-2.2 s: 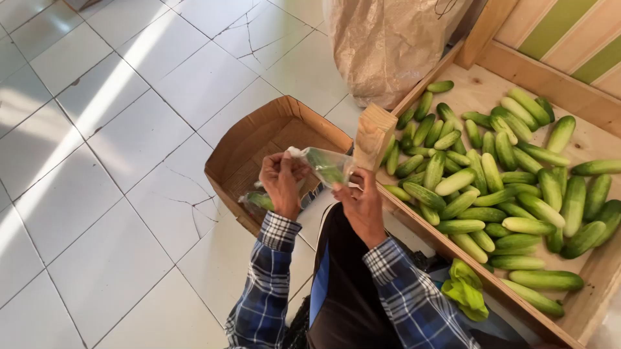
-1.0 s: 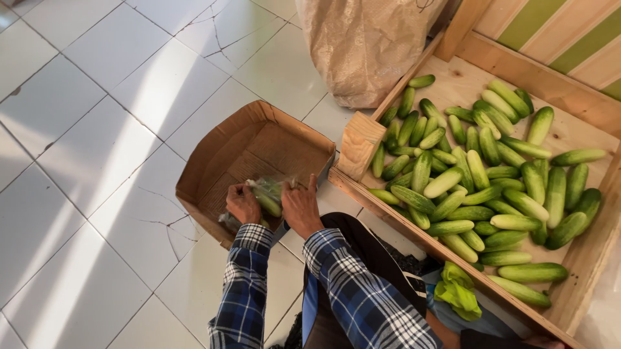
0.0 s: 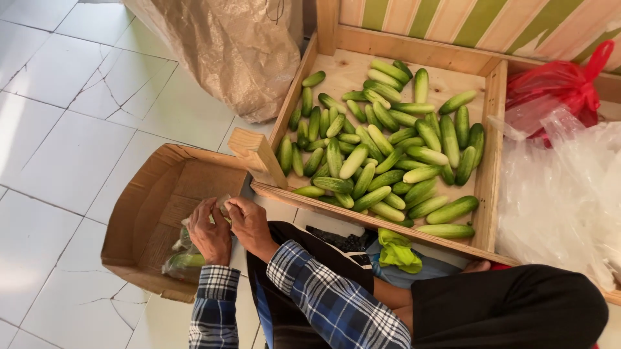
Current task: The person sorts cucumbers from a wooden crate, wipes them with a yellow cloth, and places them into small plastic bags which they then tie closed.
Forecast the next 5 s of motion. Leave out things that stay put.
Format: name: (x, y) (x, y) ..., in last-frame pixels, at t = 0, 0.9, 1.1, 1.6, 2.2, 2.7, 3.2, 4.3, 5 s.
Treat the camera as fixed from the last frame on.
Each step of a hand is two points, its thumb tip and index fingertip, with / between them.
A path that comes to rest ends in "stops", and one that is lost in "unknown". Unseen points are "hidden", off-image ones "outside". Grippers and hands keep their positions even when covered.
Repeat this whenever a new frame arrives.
small green cucumber: hidden hidden hidden hidden hidden (390, 197) (374, 204) (421, 214) (433, 217)
yellow-green cloth: (398, 251) (398, 251) (398, 251) (398, 251) (398, 251) (391, 246) (427, 240) (425, 241) (437, 234)
left hand: (216, 205)/(216, 200) (377, 182)/(382, 173) (386, 176)/(393, 165) (381, 186)/(385, 159) (404, 183)/(399, 166) (384, 190)/(385, 175) (368, 197)/(371, 183) (415, 215)/(414, 196) (421, 217)/(424, 209)
right hand: (229, 204)/(225, 203) (385, 175)/(384, 170) (404, 169)/(406, 158) (398, 173)/(391, 153) (416, 177)/(415, 160) (392, 255)/(387, 235) (427, 233)/(430, 222) (442, 256)/(426, 241) (453, 245)/(444, 232)

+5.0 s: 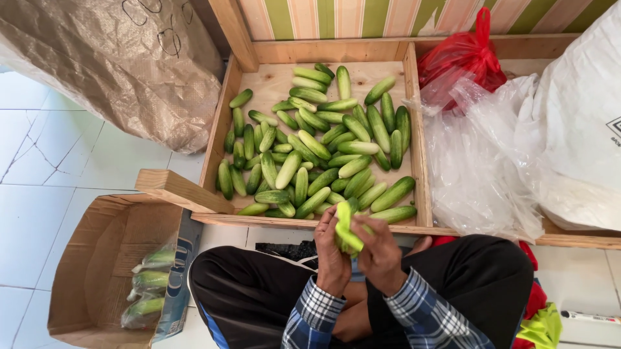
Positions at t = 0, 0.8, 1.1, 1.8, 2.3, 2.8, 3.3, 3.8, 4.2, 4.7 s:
small green cucumber: (351, 211) (350, 213) (347, 216) (349, 214) (346, 224) (343, 218) (338, 216) (338, 215) (344, 213) (384, 189)
yellow-green cloth: (346, 229) (347, 225) (346, 223) (345, 229) (363, 222) (356, 232) (349, 254) (348, 243) stops
left hand: (339, 214)/(343, 205) (340, 212)/(343, 205) (340, 214)/(341, 211) (337, 212)/(343, 211) (340, 207)/(353, 210) (333, 205)/(347, 207) (331, 205)/(339, 208) (334, 205)/(341, 204) (342, 205)/(342, 200) (385, 178)/(386, 175)
right hand: (366, 235)/(352, 225) (364, 233)/(353, 220) (365, 232)/(353, 221) (357, 234)/(347, 221) (364, 214)/(367, 201) (356, 221)/(355, 207) (347, 245)/(347, 231) (343, 247)/(346, 233) (352, 235)/(350, 226) (392, 208)/(393, 198)

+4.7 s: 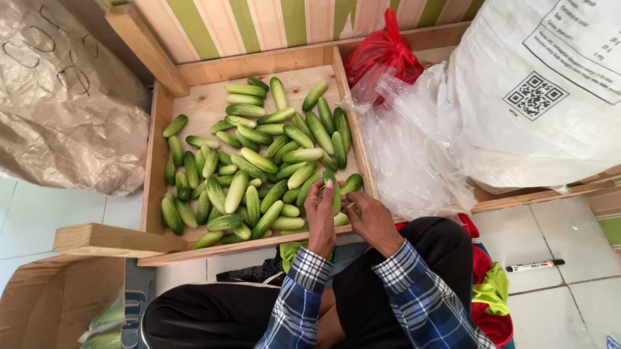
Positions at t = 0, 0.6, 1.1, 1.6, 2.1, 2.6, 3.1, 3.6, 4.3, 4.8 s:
small green cucumber: (333, 191) (356, 169) (346, 153) (271, 172) (265, 197) (236, 206) (295, 211) (304, 217) (320, 207) (321, 212)
small clear plastic bag: hidden hidden (365, 137) (289, 157) (289, 184) (282, 182) (285, 180) (277, 182) (276, 185) (275, 191)
left hand: (331, 180)/(332, 177) (367, 160)/(364, 171) (363, 144)/(352, 148) (282, 156)/(275, 161) (278, 186)/(270, 180) (249, 189)/(243, 186) (304, 205)/(297, 191) (314, 214)/(296, 190) (297, 212)/(285, 200) (295, 217)/(289, 209)
right hand: (345, 207)/(345, 197) (380, 170)/(384, 168) (369, 180)/(365, 173) (350, 193)/(335, 181) (323, 196)/(326, 187) (330, 182)/(338, 167) (296, 213)/(300, 223) (308, 206)/(306, 217) (302, 214)/(304, 202) (303, 215)/(307, 207)

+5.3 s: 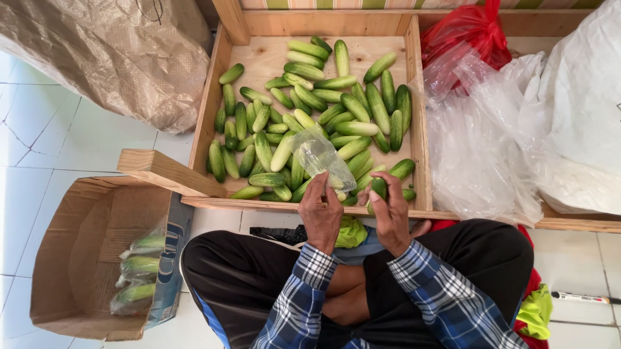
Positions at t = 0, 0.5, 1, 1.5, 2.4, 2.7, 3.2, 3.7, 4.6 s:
small green cucumber: (377, 192) (361, 183) (348, 193) (347, 207) (354, 210) (352, 205) (353, 219) (349, 227) (333, 247)
small clear plastic bag: (323, 160) (339, 168) (348, 191) (348, 201) (357, 203) (358, 197) (354, 211) (353, 217) (339, 242)
left hand: (327, 184)/(328, 172) (341, 182)/(347, 170) (342, 179)/(351, 171) (345, 194)/(340, 181) (345, 194)/(351, 189) (347, 189)/(346, 181) (346, 185)/(351, 181) (358, 208)/(352, 194) (357, 224)/(354, 190)
right hand: (375, 191)/(371, 174) (353, 192)/(359, 176) (342, 216)/(359, 172) (365, 188)/(374, 177) (375, 187)/(382, 182) (373, 182)/(379, 178) (364, 200)/(368, 197) (365, 200)/(371, 193) (351, 234)/(355, 215)

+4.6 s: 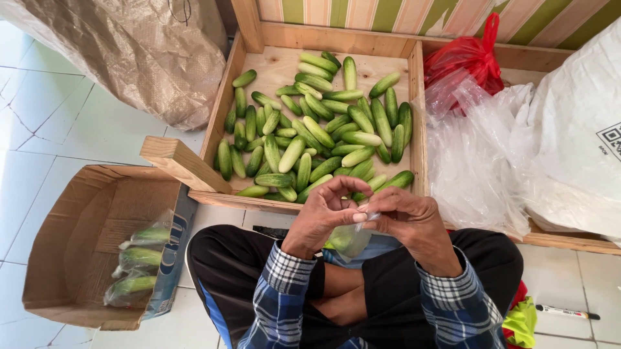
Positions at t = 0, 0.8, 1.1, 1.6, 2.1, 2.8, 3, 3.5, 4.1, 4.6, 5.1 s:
small green cucumber: (343, 238) (349, 251) (352, 253) (350, 254) (341, 194) (347, 171) (338, 173) (331, 166) (352, 208) (355, 194) (361, 196)
small clear plastic bag: (349, 233) (353, 240) (355, 240) (352, 244) (347, 189) (345, 185) (337, 187) (333, 177) (350, 199) (353, 183) (360, 191)
left hand: (368, 217)/(365, 187) (366, 206)/(372, 208) (359, 200)/(367, 202) (366, 204)/(367, 213) (340, 178)/(341, 160) (334, 193)/(352, 195) (330, 192)/(347, 198) (335, 192)/(334, 186) (340, 190)/(341, 176) (347, 178)/(353, 170) (354, 186)/(356, 178)
right hand: (362, 226)/(367, 208) (371, 198)/(373, 193) (386, 202)/(380, 180) (366, 210)/(368, 201) (355, 176)/(355, 172) (347, 226)/(344, 224) (346, 227)/(343, 226) (348, 211)/(346, 209) (349, 181)/(346, 181) (360, 177)/(359, 175) (360, 179)/(368, 173)

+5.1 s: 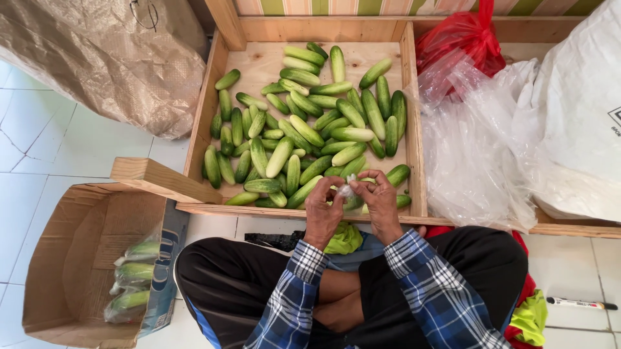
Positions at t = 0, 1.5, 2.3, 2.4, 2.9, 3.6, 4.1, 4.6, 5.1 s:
small green cucumber: (351, 200) (346, 202) (344, 205) (339, 207) (301, 211) (145, 237) (142, 231) (155, 235) (153, 226)
small clear plastic bag: (349, 194) (345, 195) (341, 201) (336, 202) (299, 206) (143, 235) (141, 229) (152, 233) (150, 226)
left hand: (343, 190)/(344, 182) (342, 197)/(339, 185) (341, 194)/(335, 194) (336, 193)/(332, 193) (268, 192)/(269, 195) (98, 248)/(107, 250) (114, 242)/(123, 244) (129, 241)/(134, 244) (138, 239)/(138, 233)
right hand: (350, 181)/(357, 174) (347, 188)/(340, 185) (344, 191)/(343, 188) (340, 193)/(338, 188) (313, 214)/(311, 191) (160, 249)/(166, 215) (154, 234)/(146, 220) (163, 235)/(154, 218) (162, 240)/(166, 233)

